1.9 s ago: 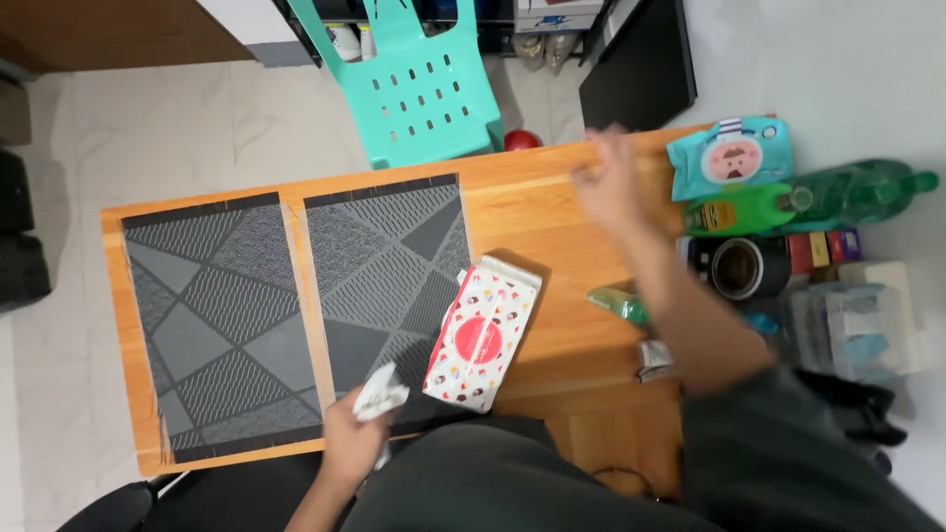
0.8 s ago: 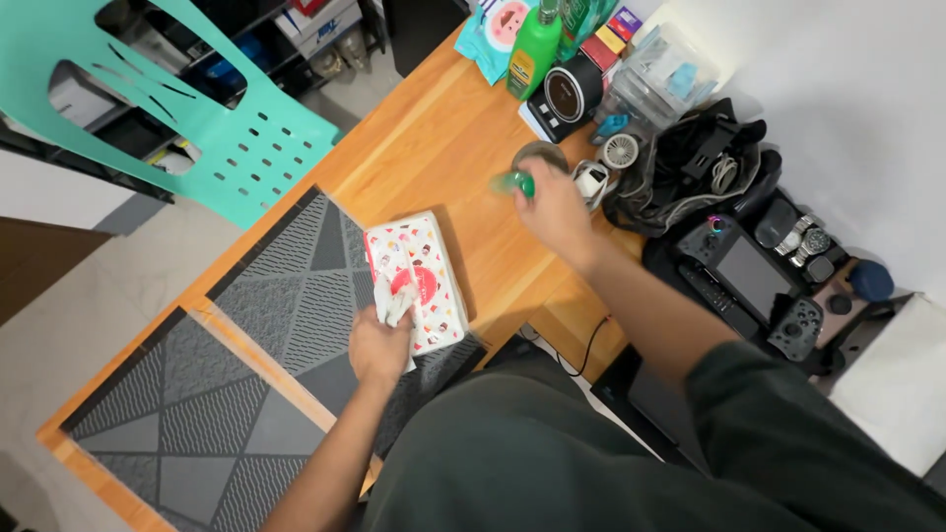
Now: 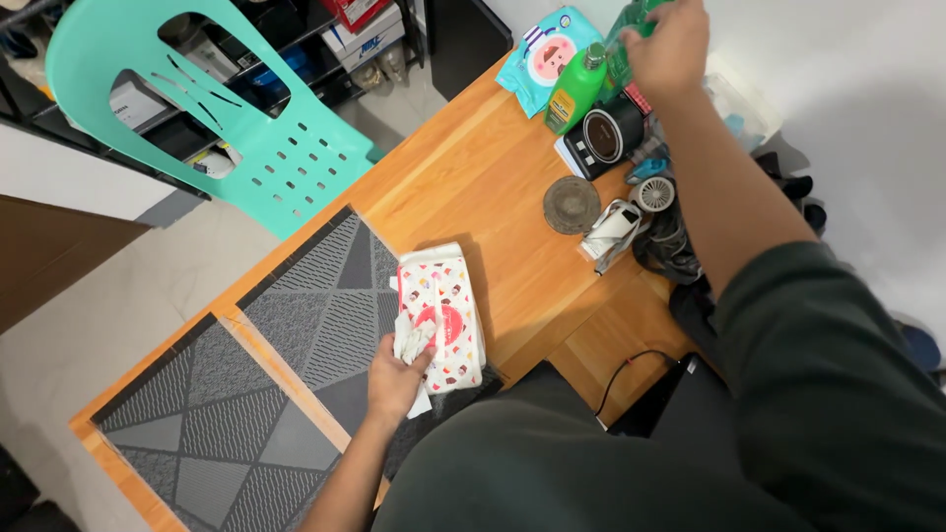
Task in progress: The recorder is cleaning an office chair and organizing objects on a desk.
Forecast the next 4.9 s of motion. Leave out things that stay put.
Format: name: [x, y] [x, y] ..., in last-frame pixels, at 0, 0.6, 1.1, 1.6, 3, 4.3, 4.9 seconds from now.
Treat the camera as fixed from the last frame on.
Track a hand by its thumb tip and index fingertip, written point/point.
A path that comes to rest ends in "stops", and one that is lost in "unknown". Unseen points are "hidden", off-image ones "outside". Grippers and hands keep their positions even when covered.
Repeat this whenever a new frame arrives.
crumpled white tissue: [412, 340] [404, 319] [395, 320] [366, 315] [402, 284] [380, 341] [382, 342]
small clear green bottle: [631, 33] [622, 54] stops
red and white patterned tissue pack: [440, 321] [440, 321] [441, 308] [407, 295] [423, 305] [497, 96] [504, 92]
plain white tissue pack: [436, 253] [436, 253] [436, 253] [436, 253] [461, 243] [544, 17] [559, 13]
left hand: [431, 349]/[412, 339] [417, 333]/[399, 328] [414, 328]/[404, 319] [390, 307]/[397, 299] [421, 287]/[433, 257] [397, 350]/[398, 331] [399, 355]/[401, 337]
right hand: [629, 36]/[652, 20] [628, 65]/[629, 52] [623, 59]/[621, 47] [496, 250]/[507, 259] [506, 226]/[465, 236] [540, 27]/[592, 18] [498, 89]/[484, 57]

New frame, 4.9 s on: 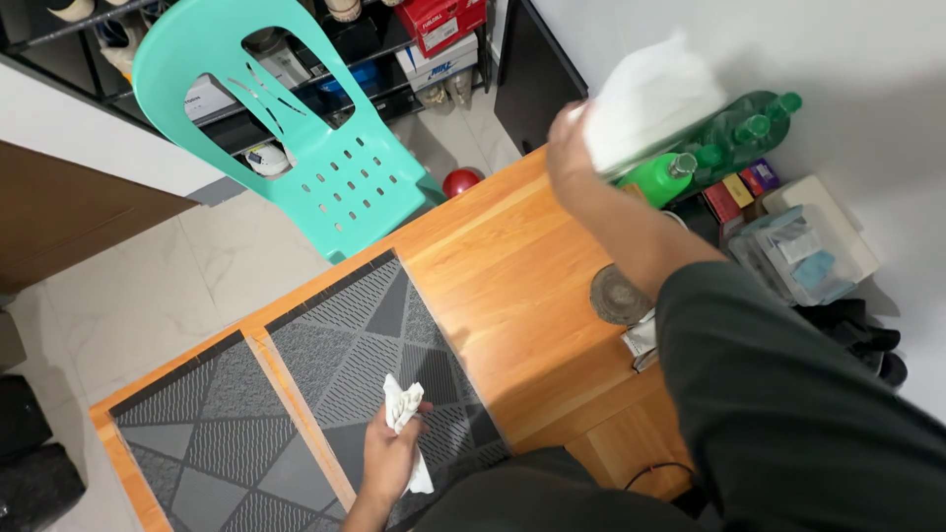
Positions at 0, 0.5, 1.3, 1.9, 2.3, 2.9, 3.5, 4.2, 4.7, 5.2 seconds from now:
crumpled white tissue: [401, 403] [397, 416] [403, 420] [408, 472] [427, 511] outside outside [671, 512] [672, 507] [674, 503]
plain white tissue pack: [650, 100] [617, 104] stops
round brown coaster: [621, 294] [621, 294] [621, 294] [621, 294] [621, 294] [621, 294] [619, 298] [606, 248] stops
white handheld fan: [643, 338] [643, 338] [643, 338] [643, 338] [643, 338] [643, 338] [643, 338] [643, 338] [689, 316] [683, 320]
left hand: [415, 421]/[420, 400] [412, 433]/[418, 414] [397, 439]/[385, 409] [414, 483]/[392, 452] [423, 525]/[428, 491] outside [596, 338]/[590, 280] [595, 281]/[607, 210] [666, 334]/[677, 296] [646, 275]/[629, 252]
right hand: [567, 159]/[560, 124] [556, 120]/[570, 71] [714, 157]/[721, 144] [418, 499]/[402, 442] [458, 527]/[438, 482] outside outside [652, 494]/[655, 497] [652, 491]/[655, 494] [655, 485]/[656, 488]

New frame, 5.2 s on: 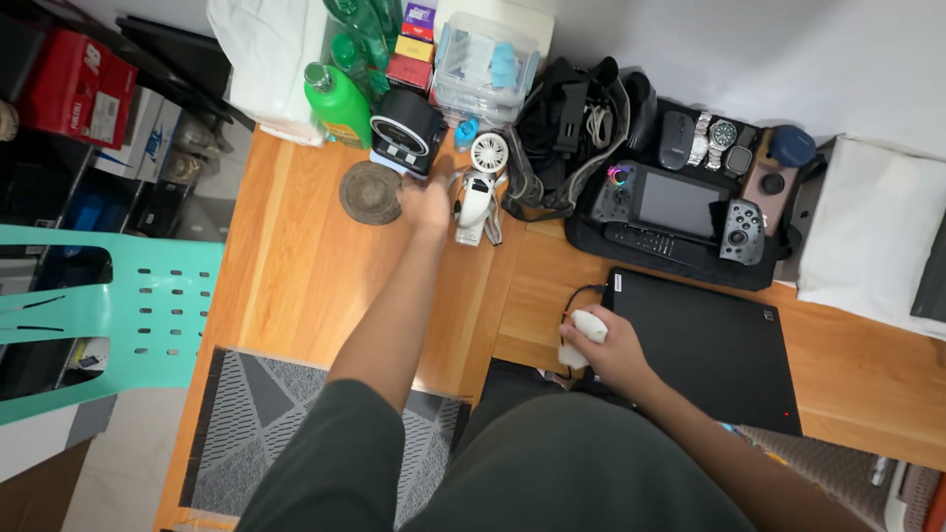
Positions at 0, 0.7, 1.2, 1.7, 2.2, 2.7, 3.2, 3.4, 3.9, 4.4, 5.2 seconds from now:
crumpled white tissue: [585, 330] [569, 322] [547, 327] [559, 325] [559, 325] [558, 335] [573, 342] [588, 336] [576, 93] [587, 198] [743, 234]
white handheld fan: [480, 188] [480, 188] [480, 188] [480, 188] [480, 188] [480, 188] [477, 177] [467, 173] [451, 181] stops
small blue bottle: [467, 133] [391, 143] [330, 152] [342, 143] stops
left hand: [443, 174]/[420, 167] [468, 142]/[467, 132] [324, 163]/[330, 141] [357, 155]/[322, 132] [359, 153]/[327, 143] [418, 179]/[420, 180] [485, 214]/[467, 195] [484, 207]/[466, 192] [524, 142]/[504, 129] [524, 160]/[505, 128] [520, 201]/[515, 185]
right hand: [562, 330]/[569, 330] [553, 318]/[559, 320] [534, 322]/[537, 329] [546, 320]/[549, 327] [546, 321]/[548, 328] [547, 321]/[548, 336] [566, 322]/[562, 336] [585, 312]/[579, 319] [556, 160]/[585, 100] [590, 135]/[617, 123] [733, 194]/[735, 182]

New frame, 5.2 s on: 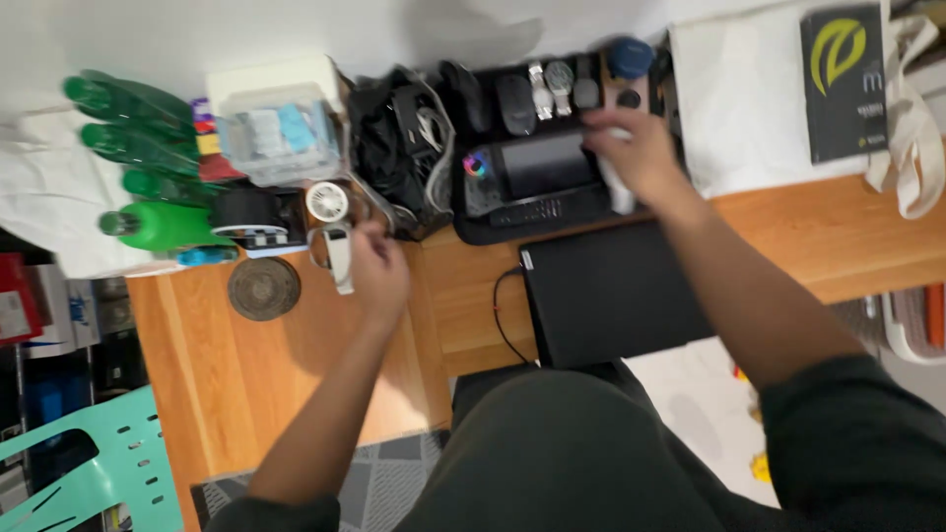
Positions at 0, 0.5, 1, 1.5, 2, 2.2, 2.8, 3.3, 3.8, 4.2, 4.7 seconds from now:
crumpled white tissue: [616, 177] [762, 320] [732, 299] [650, 251] [577, 214] [588, 231] [707, 191] [686, 196] [665, 201] [665, 197] [673, 198]
black remote control: [541, 211] [541, 211] [541, 211] [555, 215] [528, 217] [537, 222] [664, 160] [801, 75] [798, 93] stops
handheld game console: [544, 166] [544, 166] [544, 166] [544, 166] [544, 166] [544, 166] [544, 166] [544, 166] [552, 175] [556, 175] [562, 173]
black laptop: [613, 293] [632, 291] [603, 286] [631, 297] stops
left hand: [397, 241]/[385, 228] [534, 335]/[529, 335] [551, 248]/[539, 236] [580, 241]/[576, 226] [511, 237]/[485, 228] [509, 238]/[487, 234] [535, 241]/[527, 236] [590, 239]/[584, 234] [488, 223]/[457, 194] [492, 226]/[468, 194] [509, 233]/[477, 196]
right hand: [589, 144]/[587, 131] [750, 286]/[737, 279] [707, 269]/[696, 271] [643, 253]/[634, 225] [572, 239]/[574, 213] [584, 233]/[584, 217] [688, 190]/[700, 170] [781, 129]/[816, 105] [645, 205]/[657, 162] [645, 206]/[660, 159] [654, 205]/[669, 156]

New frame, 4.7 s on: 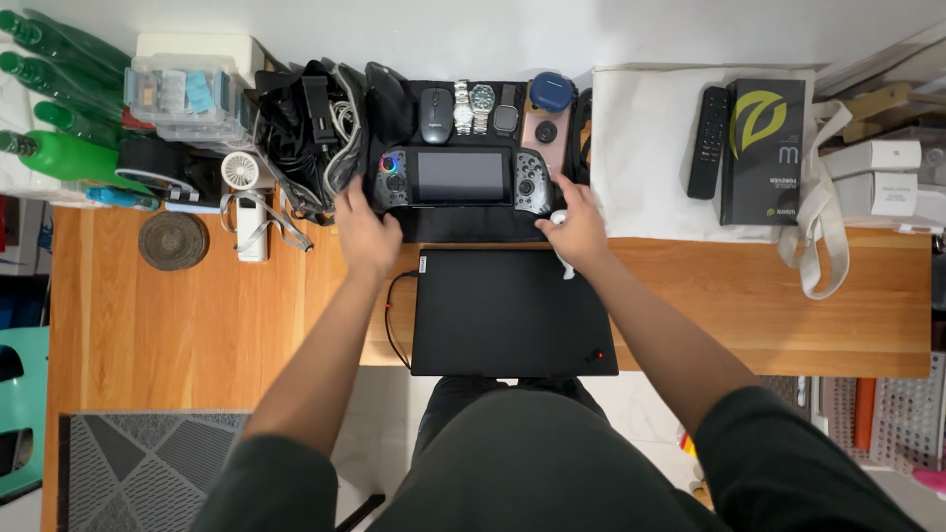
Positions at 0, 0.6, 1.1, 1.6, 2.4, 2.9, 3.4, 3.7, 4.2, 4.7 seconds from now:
crumpled white tissue: [559, 219] [656, 359] [649, 331] [857, 267] [828, 243] [810, 227] hidden hidden hidden [936, 309]
black remote control: [708, 142] [708, 142] [708, 142] [708, 142] [708, 142] [725, 130] [713, 142] stops
left hand: [390, 222]/[358, 179] [487, 301]/[494, 282] [620, 326]/[626, 312] [674, 352]/[675, 336] [692, 242]/[697, 219] [740, 201]/[749, 164] [907, 225]/[931, 126] [877, 222]/[906, 137] [871, 224]/[903, 143] [943, 241]/outside
right hand: [541, 223]/[559, 177] [638, 339]/[646, 335] [654, 332]/[660, 318] [825, 248]/[831, 252] [736, 226]/[749, 172] [801, 222]/[826, 179] [922, 230]/outside [905, 226]/[930, 137] [906, 229]/[932, 141] [929, 273]/[932, 266]

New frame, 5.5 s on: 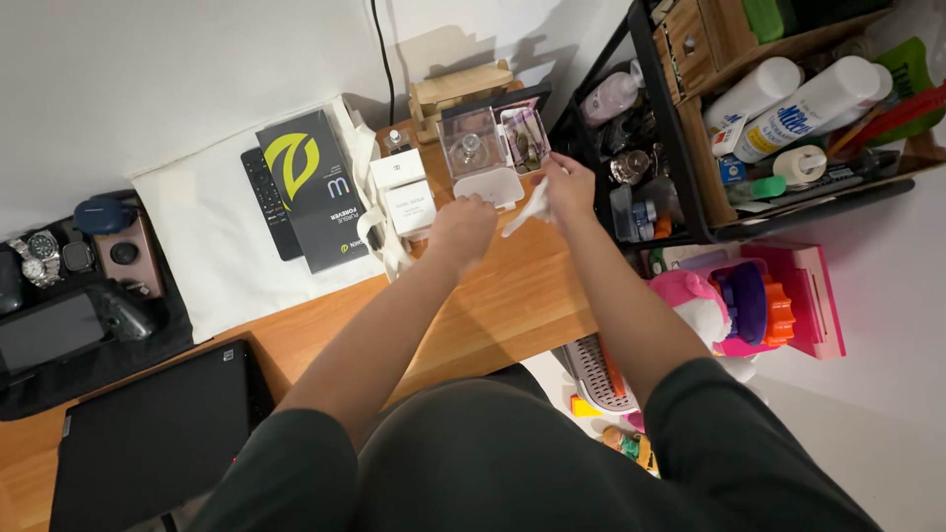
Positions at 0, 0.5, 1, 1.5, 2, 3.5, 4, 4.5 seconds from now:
crumpled white tissue: [531, 207] [527, 292] [541, 190] [507, 312] [327, 370] outside outside outside
left hand: [475, 229]/[481, 219] [463, 316]/[461, 304] [383, 395]/[383, 380] [370, 419]/[368, 407] outside outside outside outside
right hand: [547, 157]/[547, 155] [516, 275]/[538, 261] [548, 181]/[552, 166] [507, 324]/[499, 312] [340, 374]/[326, 369] outside outside outside

